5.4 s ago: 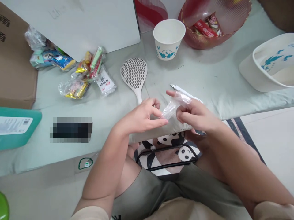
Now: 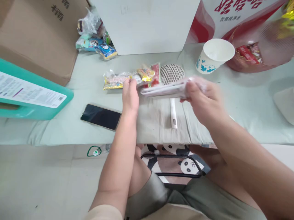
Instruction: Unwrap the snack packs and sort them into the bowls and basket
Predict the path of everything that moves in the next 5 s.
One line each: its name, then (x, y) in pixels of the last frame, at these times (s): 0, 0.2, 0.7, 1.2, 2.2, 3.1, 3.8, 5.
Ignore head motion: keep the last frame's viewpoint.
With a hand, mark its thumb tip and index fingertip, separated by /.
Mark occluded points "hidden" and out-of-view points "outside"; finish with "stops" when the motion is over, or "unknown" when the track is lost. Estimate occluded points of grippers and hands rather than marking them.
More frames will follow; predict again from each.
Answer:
white snack packs: (169, 90) (192, 101) (184, 98) (182, 90) (181, 101) (194, 99) (187, 95) (172, 84)
white utility knife: (228, 109) (228, 109) (228, 109) (228, 109) (228, 109) (228, 109) (225, 110) (196, 130)
right hand: (187, 80)/(181, 90) (216, 95)/(208, 98) (214, 102)/(205, 105) (204, 110)/(204, 111) (202, 122)/(200, 127) (215, 108)/(215, 108) (223, 103)/(212, 109) (185, 127)/(186, 136)

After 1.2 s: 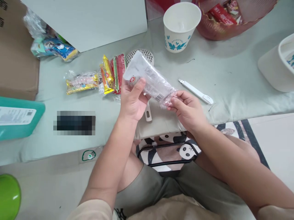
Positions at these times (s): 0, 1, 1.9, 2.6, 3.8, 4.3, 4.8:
white snack packs: (149, 79) (149, 93) (164, 87) (159, 84) (139, 75) (148, 75) (155, 88)
white utility knife: (196, 92) (196, 92) (196, 92) (185, 96) (159, 123) (194, 82) (206, 86)
left hand: (145, 74)/(143, 73) (143, 78)/(160, 86) (167, 99)/(160, 70) (156, 94)/(161, 88) (137, 76)/(135, 79) (146, 80)/(145, 78) unknown
right hand: (168, 98)/(171, 99) (163, 115)/(159, 121) (180, 94)/(180, 95) (183, 88)/(179, 95) (151, 122)/(155, 130) (192, 87)/(193, 85) (171, 105)/(168, 108)

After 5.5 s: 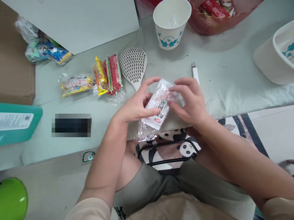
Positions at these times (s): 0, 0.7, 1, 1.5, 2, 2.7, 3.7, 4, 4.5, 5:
white snack packs: (158, 105) (157, 104) (158, 100) (156, 97) (164, 98) (163, 99) (165, 99) (172, 100) (168, 101) (164, 102)
large clear plastic wrap sheet: (154, 114) (165, 100) (162, 97) (164, 86) (170, 87) (165, 89) (156, 91) (150, 84) (124, 65) (123, 82)
left hand: (163, 111)/(159, 79) (157, 112)/(159, 84) (159, 108)/(158, 82) (156, 98)/(151, 83) (161, 91)/(154, 91) (163, 89)/(158, 101) (148, 77)/(149, 90) (130, 60)/(136, 79) (79, 48)/(107, 71) unknown
right hand: (170, 99)/(170, 91) (194, 76)/(195, 79) (170, 93)/(176, 95) (190, 75)/(185, 84) (176, 83)/(160, 90) (166, 89)/(167, 84) (170, 87)/(169, 84) (188, 78)/(162, 89) (176, 86)/(157, 93) (171, 90)/(154, 91)

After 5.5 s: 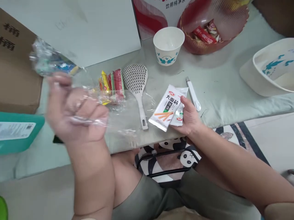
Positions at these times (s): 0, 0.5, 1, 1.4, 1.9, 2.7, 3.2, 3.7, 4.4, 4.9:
white snack packs: (169, 108) (221, 87) outside (208, 29) stops
large clear plastic wrap sheet: (129, 105) (127, 110) (128, 105) (125, 113) (139, 117) (149, 110) (151, 116) (148, 117) (156, 130) (157, 142)
right hand: (178, 96)/(168, 96) (221, 83)/(214, 72) outside (186, 103)/(188, 98) (167, 103)/(165, 92) (187, 92)/(190, 91) (184, 102)/(182, 95) (155, 139)/(160, 140) (171, 125)/(166, 129) (162, 129)/(156, 100)

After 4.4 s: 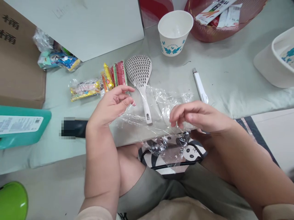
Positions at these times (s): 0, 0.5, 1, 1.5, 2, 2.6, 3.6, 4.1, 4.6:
large clear plastic wrap sheet: (161, 123) (163, 135) (163, 113) (165, 113) (159, 111) (157, 116) (167, 97) (151, 91) (143, 76)
left hand: (136, 99)/(135, 92) (160, 146)/(176, 138) (106, 71)/(127, 80) (133, 87)/(132, 89) (130, 91)/(127, 93) (117, 81)/(116, 90) (130, 88)/(116, 73) (122, 82)/(112, 77) (111, 75)/(104, 78)
right hand: (178, 118)/(172, 123) (168, 122)/(161, 93) (180, 96)/(186, 98) (183, 97)/(186, 97) (184, 100)/(185, 100) (186, 101)/(186, 101) (204, 74)/(201, 82) (191, 86)/(201, 69) (182, 96)/(183, 82)

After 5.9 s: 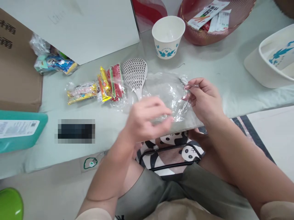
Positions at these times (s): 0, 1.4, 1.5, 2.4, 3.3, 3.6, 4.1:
large clear plastic wrap sheet: (158, 98) (195, 94) (176, 91) (150, 89) (145, 87) (151, 100) (149, 98)
left hand: (167, 112)/(168, 118) (156, 99)/(148, 82) (140, 89)/(128, 71) unknown
right hand: (188, 89)/(189, 85) (219, 89)/(213, 87) (205, 91)/(209, 79) (201, 77)/(211, 75) (193, 88)/(196, 92) (185, 85)/(191, 92) (177, 94)/(183, 91)

